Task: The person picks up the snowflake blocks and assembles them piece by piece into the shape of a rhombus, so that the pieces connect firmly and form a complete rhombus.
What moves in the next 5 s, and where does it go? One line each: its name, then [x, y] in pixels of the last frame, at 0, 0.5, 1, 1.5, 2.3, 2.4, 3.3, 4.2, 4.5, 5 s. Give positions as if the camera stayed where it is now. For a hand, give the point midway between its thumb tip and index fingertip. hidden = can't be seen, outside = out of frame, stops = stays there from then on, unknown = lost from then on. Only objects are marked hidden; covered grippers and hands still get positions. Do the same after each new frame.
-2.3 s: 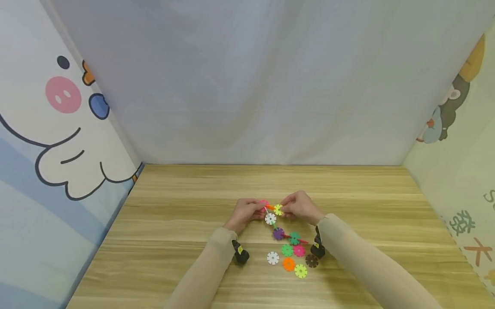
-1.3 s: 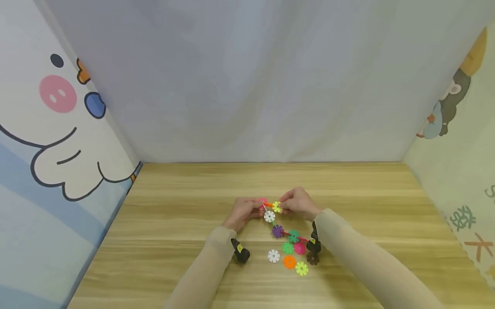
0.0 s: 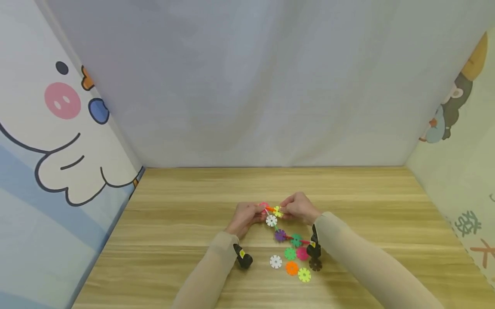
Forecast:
pink snowflake block: [302, 254] [302, 254] [302, 254] [302, 254] [302, 254] [302, 254] [302, 253] [306, 224] [299, 209] [290, 209]
right hand: [276, 206] [275, 206] [274, 203] [275, 205] [286, 222] [288, 230] [294, 247] [300, 218] [295, 204] [287, 205]

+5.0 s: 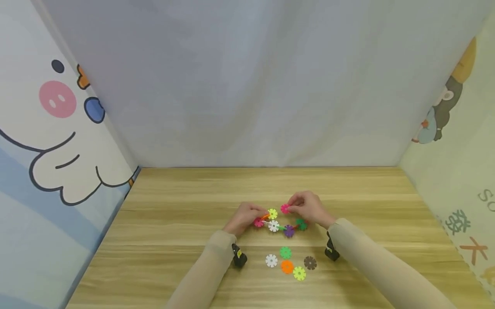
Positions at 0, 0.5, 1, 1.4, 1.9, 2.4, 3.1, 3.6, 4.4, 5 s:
right hand: [282, 204] [279, 206] [278, 207] [277, 209] [275, 209] [273, 210] [274, 209] [283, 214] [301, 248] [304, 255]

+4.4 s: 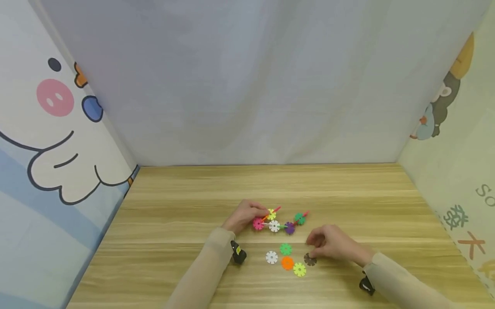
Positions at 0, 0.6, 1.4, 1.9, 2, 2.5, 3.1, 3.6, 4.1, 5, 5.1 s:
brown snowflake block: [310, 258] [310, 258] [310, 254] [310, 252] [309, 247] [301, 208] [290, 206] [284, 207] stops
right hand: [301, 244] [304, 252] [304, 251] [303, 243] [303, 237] [296, 203] [285, 201] [281, 202] stops

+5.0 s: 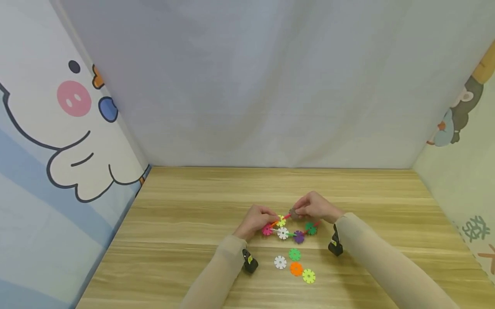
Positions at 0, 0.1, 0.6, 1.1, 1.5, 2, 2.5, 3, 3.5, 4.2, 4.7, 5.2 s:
yellow snowflake block: [281, 221] [281, 221] [281, 222] [280, 222] [276, 225] [275, 227] stops
brown snowflake block: [294, 214] [293, 213] [293, 215] [291, 213] [285, 212] [282, 213] stops
yellow snowflake block: [309, 276] [309, 276] [309, 276] [309, 276] [309, 276] [309, 276] [309, 276] [309, 276] [308, 276] [309, 272] [310, 271] [310, 245]
right hand: [290, 208] [289, 208] [289, 208] [288, 206] [281, 205] [276, 205] [287, 210] [299, 246] [303, 261] [301, 264] [303, 263] [303, 236]

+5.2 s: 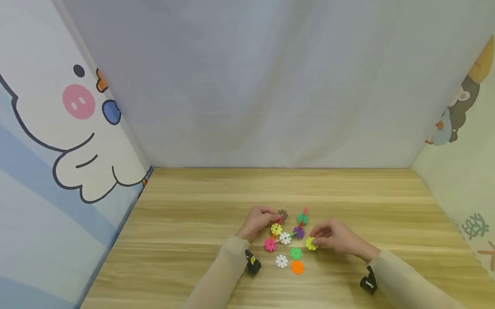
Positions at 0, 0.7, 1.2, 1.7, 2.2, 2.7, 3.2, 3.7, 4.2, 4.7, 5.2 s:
yellow snowflake block: [311, 244] [299, 210] [293, 209] [290, 212] [290, 212] [289, 212] [288, 212] stops
right hand: [304, 235] [294, 206] [289, 205] [287, 207] [287, 208] [285, 209] [285, 209] [286, 211] [286, 210] [284, 209] [280, 209]

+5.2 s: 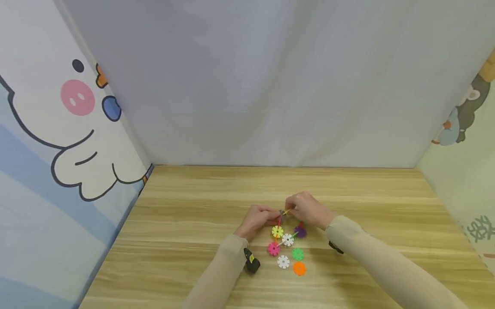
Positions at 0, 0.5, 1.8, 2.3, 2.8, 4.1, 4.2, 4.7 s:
light green snowflake block: [298, 254] [298, 254] [298, 252] [299, 252] [307, 219] [291, 204] stops
right hand: [282, 208] [297, 218] [290, 246] [293, 245] [301, 214] [287, 197] stops

